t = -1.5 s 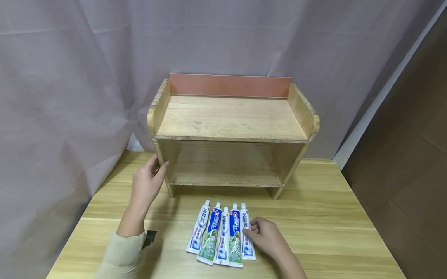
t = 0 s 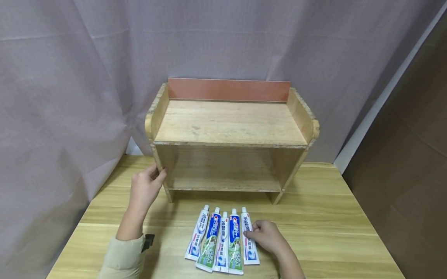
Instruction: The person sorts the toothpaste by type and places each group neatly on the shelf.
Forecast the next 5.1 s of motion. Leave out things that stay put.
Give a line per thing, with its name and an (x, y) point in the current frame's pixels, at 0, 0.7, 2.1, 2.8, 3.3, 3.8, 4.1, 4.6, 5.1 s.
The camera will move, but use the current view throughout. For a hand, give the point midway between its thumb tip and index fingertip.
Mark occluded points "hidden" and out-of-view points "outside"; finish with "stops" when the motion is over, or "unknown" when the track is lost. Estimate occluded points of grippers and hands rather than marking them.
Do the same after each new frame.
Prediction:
white toothpaste tube: (249, 236) (249, 236) (254, 222) (257, 217) (258, 213) (259, 208) (260, 205) (261, 203) (260, 200)
right hand: (255, 233) (256, 232) (261, 217) (263, 211) (265, 209) (265, 205) (266, 202) (266, 199) (266, 196)

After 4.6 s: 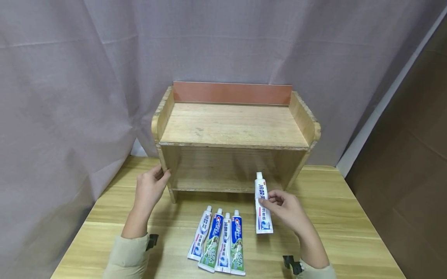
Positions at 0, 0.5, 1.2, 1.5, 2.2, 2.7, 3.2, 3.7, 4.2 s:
white toothpaste tube: (263, 204) (262, 201) (265, 189) (266, 187) (266, 183) (265, 183) (267, 184) (268, 179) (269, 168)
right hand: (268, 201) (268, 198) (272, 187) (273, 185) (273, 181) (272, 182) (274, 182) (276, 176) (277, 166)

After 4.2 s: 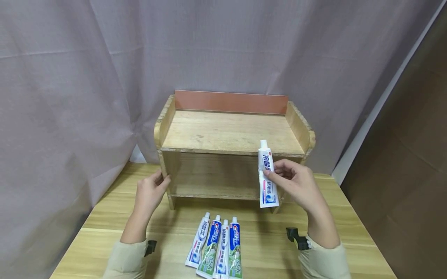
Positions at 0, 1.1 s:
white toothpaste tube: (267, 174) (264, 141)
right hand: (274, 172) (271, 140)

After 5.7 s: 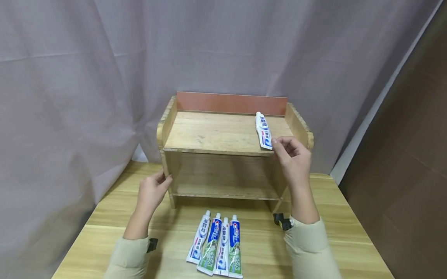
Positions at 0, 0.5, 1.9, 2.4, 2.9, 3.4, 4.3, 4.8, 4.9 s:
right hand: (280, 142) (268, 181) (245, 216) (242, 220) (244, 225) (244, 230) (243, 241) stops

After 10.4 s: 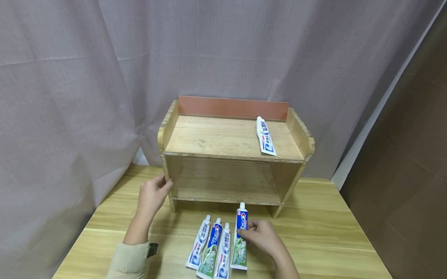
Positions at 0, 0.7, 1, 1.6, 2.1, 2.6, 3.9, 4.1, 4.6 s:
blue and green Crest toothpaste tube: (240, 236) (243, 231) (244, 228) (246, 221) (246, 215) (247, 210) (247, 201) (248, 200) (249, 196)
right hand: (248, 232) (250, 227) (252, 223) (254, 217) (254, 210) (255, 207) (256, 195) (257, 195) (258, 191)

